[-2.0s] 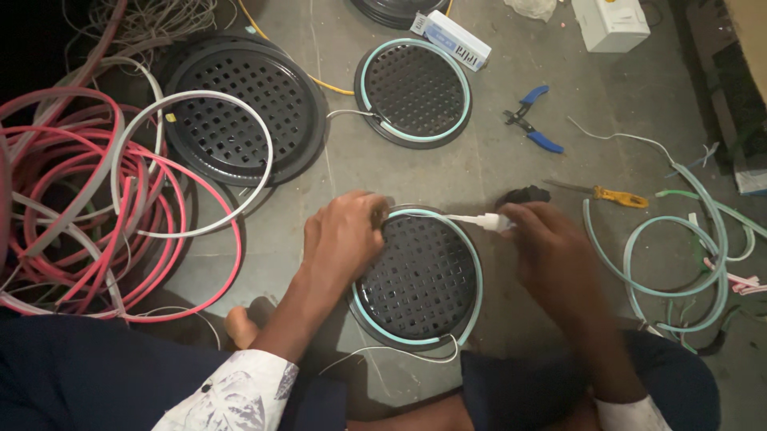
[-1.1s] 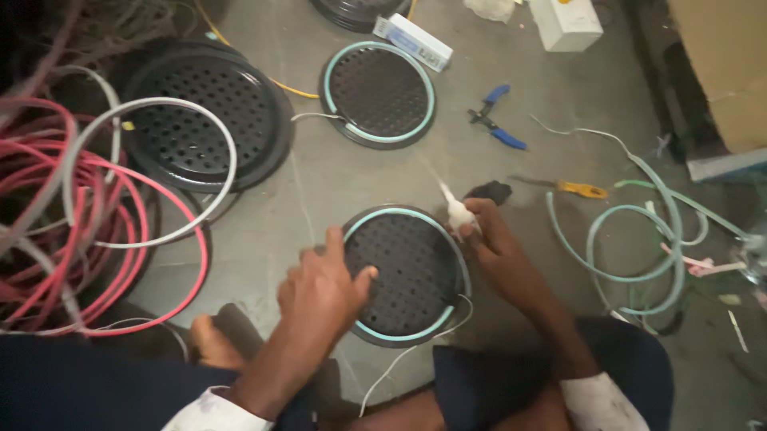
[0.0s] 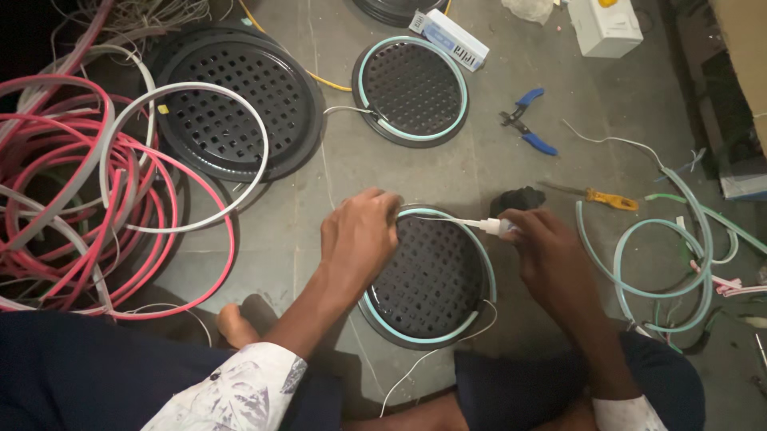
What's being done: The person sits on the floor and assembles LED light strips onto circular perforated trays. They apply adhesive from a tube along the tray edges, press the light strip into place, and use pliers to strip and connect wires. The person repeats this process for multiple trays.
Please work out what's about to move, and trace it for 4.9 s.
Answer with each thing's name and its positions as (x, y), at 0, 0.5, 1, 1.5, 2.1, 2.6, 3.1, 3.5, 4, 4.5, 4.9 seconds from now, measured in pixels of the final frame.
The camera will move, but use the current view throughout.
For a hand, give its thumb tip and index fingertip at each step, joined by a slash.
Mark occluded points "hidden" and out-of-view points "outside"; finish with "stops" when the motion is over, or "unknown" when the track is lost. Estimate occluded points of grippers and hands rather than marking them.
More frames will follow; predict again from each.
black perforated round tray with light blue LED strip: (424, 277) (429, 277) (431, 275) (436, 277) (429, 289) (431, 285) (431, 287) (430, 287) (431, 288) (431, 286) (404, 288)
small white glue bottle with long nozzle: (500, 227) (503, 221) (507, 220) (508, 236) (497, 225) (523, 234) (506, 231) (507, 228) (519, 234) (563, 225) (545, 225)
left hand: (391, 213)/(397, 209) (392, 213)/(399, 208) (397, 216)/(399, 211) (420, 265)/(403, 202) (393, 248)/(357, 239) (398, 224)/(401, 216) (398, 224)/(406, 214) (398, 226)/(405, 219) (403, 228)/(406, 216) (434, 279)/(416, 204) (400, 279)/(366, 213)
right hand: (512, 236)/(506, 215) (521, 235)/(511, 209) (528, 233)/(521, 209) (516, 246)/(516, 227) (503, 235)/(499, 216) (536, 247)/(531, 227) (519, 243)/(516, 219) (524, 239)/(516, 216) (537, 248)/(529, 224) (568, 237)/(565, 221) (551, 239)/(548, 223)

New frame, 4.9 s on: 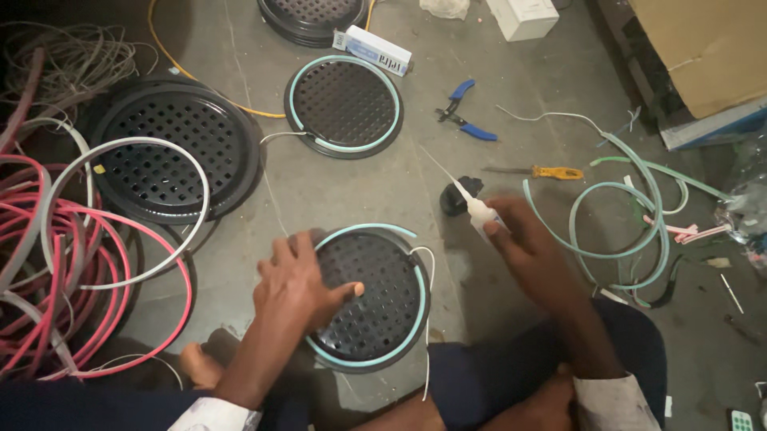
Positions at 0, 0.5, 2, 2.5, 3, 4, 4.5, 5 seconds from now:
small white glue bottle with long nozzle: (482, 214) (473, 217) (424, 230) (411, 225) (408, 225) (523, 197) (509, 221) (508, 219)
left hand: (357, 292)/(314, 234) (315, 246)/(316, 235) (312, 256)/(325, 231) (310, 257)/(324, 233) (309, 255)/(325, 233) (340, 261)/(323, 234) (358, 305)/(324, 231) (361, 303)/(314, 241)
right hand: (488, 226)/(485, 212) (477, 227)/(473, 213) (440, 239)/(428, 218) (424, 233)/(414, 212) (430, 233)/(413, 208) (529, 205)/(536, 177) (505, 227)/(521, 209) (463, 264)/(472, 258)

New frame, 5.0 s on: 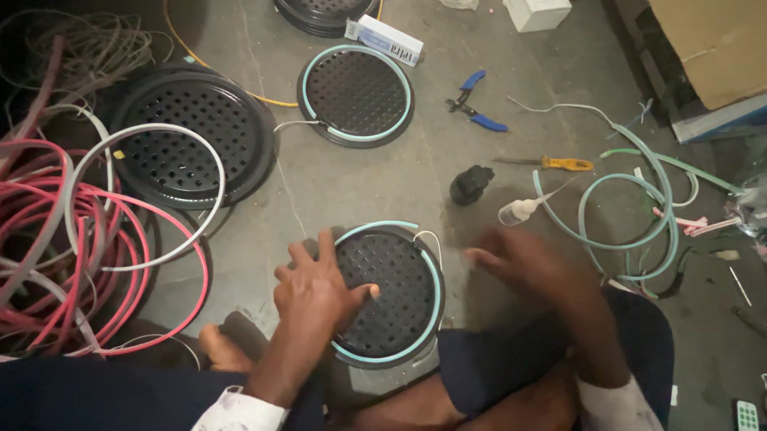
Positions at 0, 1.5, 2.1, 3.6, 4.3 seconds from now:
black perforated round tray with light blue LED strip: (379, 295) (378, 298) (380, 295) (387, 277) (388, 275)
left hand: (374, 294)/(328, 232) (342, 252)/(346, 231) (366, 290)/(341, 229) (344, 238)/(317, 234) (344, 237)/(317, 232)
right hand: (475, 257)/(483, 252) (412, 256)/(413, 240) (423, 270)/(446, 258) (424, 252)/(423, 220) (423, 252)/(423, 223)

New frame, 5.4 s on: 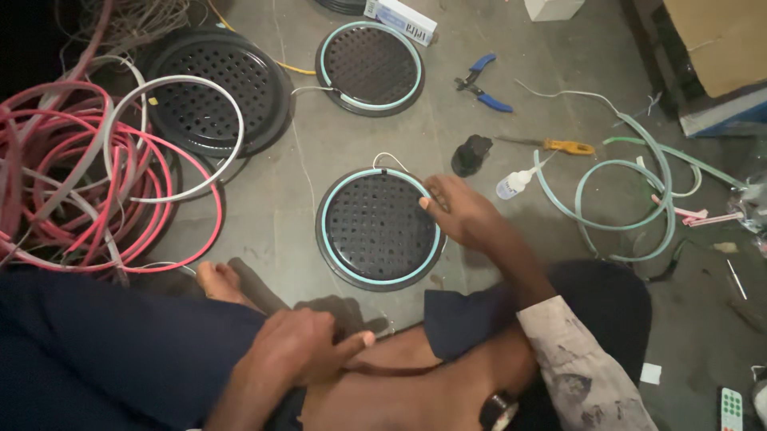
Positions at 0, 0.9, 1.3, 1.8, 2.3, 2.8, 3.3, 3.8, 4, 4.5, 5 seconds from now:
blue-handled pliers: (479, 85) (479, 85) (479, 85) (479, 85) (479, 85) (479, 85) (479, 85) (489, 72) (608, 19) (450, 170) (439, 203)
left hand: (367, 339)/(317, 352) (415, 339)/(397, 326) (415, 338)/(398, 320) (414, 335)/(399, 316) (417, 334)/(403, 307) (419, 312)/(405, 290) unknown
right hand: (424, 204)/(428, 187) (518, 237)/(517, 225) (659, 377)/(646, 354) (671, 330)/(658, 320) (648, 294)/(633, 291) (649, 252)/(633, 254) (554, 126)/(552, 115) (504, 85)/(510, 75) (620, 1)/outside (452, 167)/(454, 154) (435, 194)/(428, 187)

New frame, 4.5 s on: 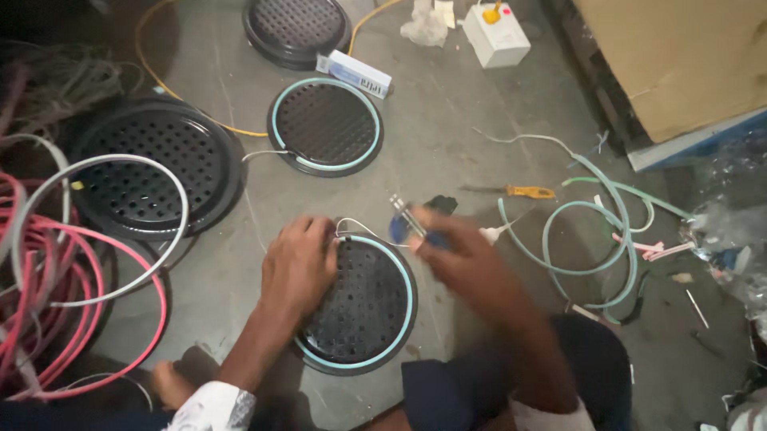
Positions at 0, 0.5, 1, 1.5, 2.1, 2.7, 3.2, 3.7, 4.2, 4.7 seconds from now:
blue-handled pliers: (413, 227) (401, 250) (396, 252) (348, 233) (331, 242) (334, 242) (330, 240) stops
left hand: (336, 241)/(332, 230) (325, 234)/(324, 233) (330, 238)/(325, 234) (323, 228)/(321, 230) stops
right hand: (415, 240)/(416, 220) (400, 263)/(392, 253) (392, 262)/(385, 254) (378, 262)/(364, 242) (353, 255)/(346, 231) (351, 253)/(348, 234) (348, 252)/(344, 232) (339, 248)/(352, 235) (366, 253)/(346, 223) (346, 246)/(357, 234)

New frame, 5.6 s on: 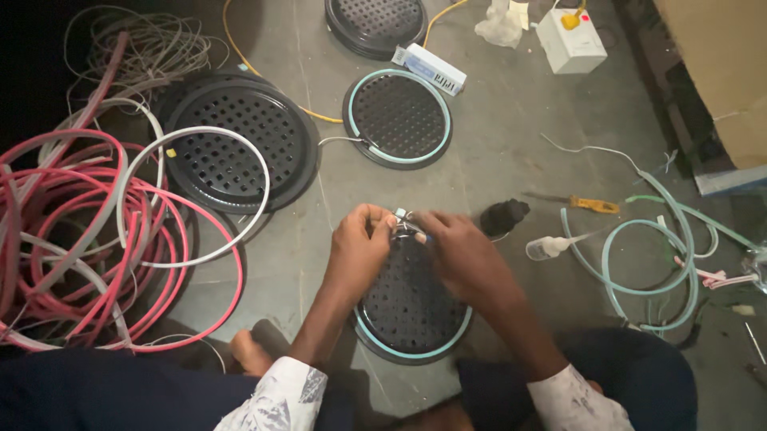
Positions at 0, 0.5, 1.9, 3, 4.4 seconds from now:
left hand: (391, 217)/(388, 219) (395, 217)/(395, 222) (397, 221)/(398, 226) (392, 219)/(396, 223) (393, 220)/(404, 231)
right hand: (436, 247)/(413, 213) (414, 235)/(428, 226) (451, 248)/(428, 207) (452, 248)/(424, 200) (437, 248)/(410, 212)

